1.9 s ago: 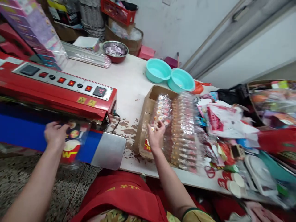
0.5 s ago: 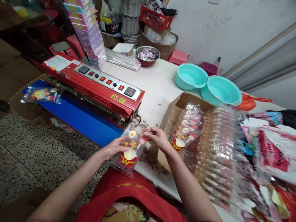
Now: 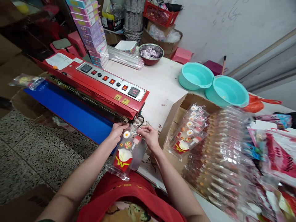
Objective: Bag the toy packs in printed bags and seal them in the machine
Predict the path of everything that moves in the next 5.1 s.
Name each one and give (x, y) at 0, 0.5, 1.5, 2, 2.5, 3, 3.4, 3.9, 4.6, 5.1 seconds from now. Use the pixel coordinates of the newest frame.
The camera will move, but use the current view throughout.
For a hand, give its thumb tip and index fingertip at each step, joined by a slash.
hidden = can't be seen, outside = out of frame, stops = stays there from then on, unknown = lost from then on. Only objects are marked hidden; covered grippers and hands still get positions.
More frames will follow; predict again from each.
toy pack in clear printed bag: (126, 152) (103, 134) (50, 104) (50, 104) hidden hidden hidden hidden hidden hidden
toy pack in clear printed bag: (185, 140) (191, 136) (138, 156) (129, 155) (128, 156) (129, 158) (128, 159) (128, 158) (127, 158) (119, 147)
left hand: (131, 125)/(128, 125) (105, 117)/(97, 113) (142, 148)/(142, 139) (133, 149)/(136, 140) (133, 149)/(135, 139) (132, 149)/(134, 140) (132, 150)/(132, 141) (130, 133)/(131, 128) (130, 121)/(128, 123) (122, 126)/(117, 123)
right hand: (138, 130)/(141, 129) (176, 131)/(194, 134) (149, 144)/(157, 126) (144, 138)/(146, 126) (141, 139)/(142, 131) (142, 136)/(141, 134) (141, 138)/(142, 138) (143, 134)/(145, 135) (139, 133)/(141, 133) (134, 123)/(139, 124)

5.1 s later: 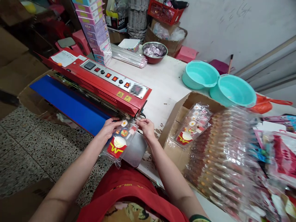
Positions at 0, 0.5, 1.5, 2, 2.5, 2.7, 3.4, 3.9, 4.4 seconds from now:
toy pack in clear printed bag: (120, 140) (102, 129) (44, 93) (44, 93) hidden hidden hidden hidden hidden
toy pack in clear printed bag: (188, 132) (193, 131) (138, 149) (131, 152) (128, 153) (123, 146) (93, 118) stops
toy pack in clear printed bag: hidden hidden (190, 133) (190, 133) (190, 133) (190, 133) (197, 130) (166, 144) (134, 152)
right hand: (136, 120)/(141, 121) (182, 131)/(204, 136) (158, 133)/(158, 134) (148, 135)/(149, 136) (144, 132)/(147, 130) (140, 126)/(144, 124) (182, 132)/(206, 132) (164, 139)/(190, 124) (151, 138)/(150, 134)

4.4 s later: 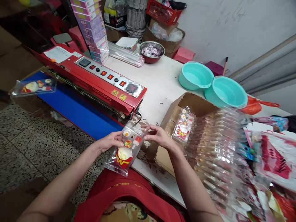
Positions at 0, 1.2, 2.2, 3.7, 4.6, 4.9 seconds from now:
toy pack in clear printed bag: (126, 150) (113, 140) (67, 100) hidden hidden hidden
toy pack in clear printed bag: (183, 128) (183, 128) (174, 126) (121, 145) (97, 114) (87, 102)
toy pack in clear printed bag: hidden hidden (184, 120) (184, 120) (187, 118) (192, 118)
left hand: (125, 146)/(130, 136) (122, 122)/(119, 120) (164, 138)/(158, 125) (127, 120)/(125, 120) unknown
right hand: (144, 137)/(144, 132) (130, 121)/(136, 122) (163, 140)/(190, 131) (134, 126)/(138, 127) (176, 124)/(193, 124) (176, 129)/(201, 127)

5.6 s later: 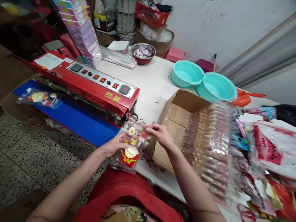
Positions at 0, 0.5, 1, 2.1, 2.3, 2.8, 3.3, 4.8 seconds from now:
toy pack in clear printed bag: (132, 148) (119, 147) (111, 142) (81, 134) hidden hidden hidden hidden
open cardboard box: (186, 134) (186, 134) (186, 134) (186, 134) (193, 140) (185, 137) (185, 128) (174, 130)
left hand: (131, 144)/(134, 133) (126, 120)/(124, 123) (123, 118)/(121, 122) unknown
right hand: (146, 129)/(146, 130) (132, 128)/(135, 129) (127, 127)/(132, 129) (178, 172)/(182, 169) outside (205, 198)/(225, 178) (197, 176)/(229, 167) (132, 139)/(138, 141)

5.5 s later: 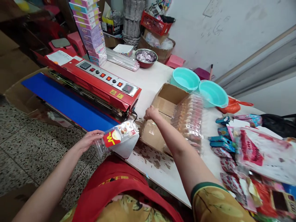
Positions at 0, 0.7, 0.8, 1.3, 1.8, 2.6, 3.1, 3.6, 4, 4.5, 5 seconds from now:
toy pack in clear printed bag: (117, 135) (111, 136) (108, 136) (104, 137) (107, 133) (114, 133) (111, 133) (114, 132) (117, 133) (119, 132) (118, 136)
open cardboard box: (169, 120) (177, 127) (178, 128) (178, 125) stops
left hand: (104, 135)/(104, 133) (99, 136)/(96, 134) (97, 137)/(94, 134) (95, 134)/(94, 132) (97, 128)/(96, 127) (82, 129)/(84, 132) (116, 141)/(115, 129) (117, 140)/(116, 130) (117, 140)/(116, 130) (118, 135)/(121, 134) (134, 131)/(134, 131)

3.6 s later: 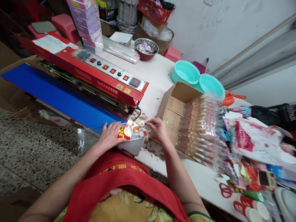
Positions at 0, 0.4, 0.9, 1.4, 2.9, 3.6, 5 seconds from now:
toy pack in clear printed bag: (128, 131) (129, 131) (132, 131) (134, 135) (123, 114) hidden hidden
toy pack in clear printed bag: hidden hidden hidden hidden (217, 155) (244, 158) (123, 117)
left hand: (126, 138)/(123, 127) (126, 138)/(124, 128) (127, 133)/(130, 132) (144, 128)/(144, 128) (145, 118)/(143, 109) (248, 147)/(236, 142) (141, 112)/(138, 106)
right hand: (145, 123)/(144, 124) (144, 128)/(145, 127) (143, 132)/(146, 125) (137, 135)/(137, 128) (203, 163)/(215, 162) (267, 162)/(265, 163) (223, 148)/(225, 143)

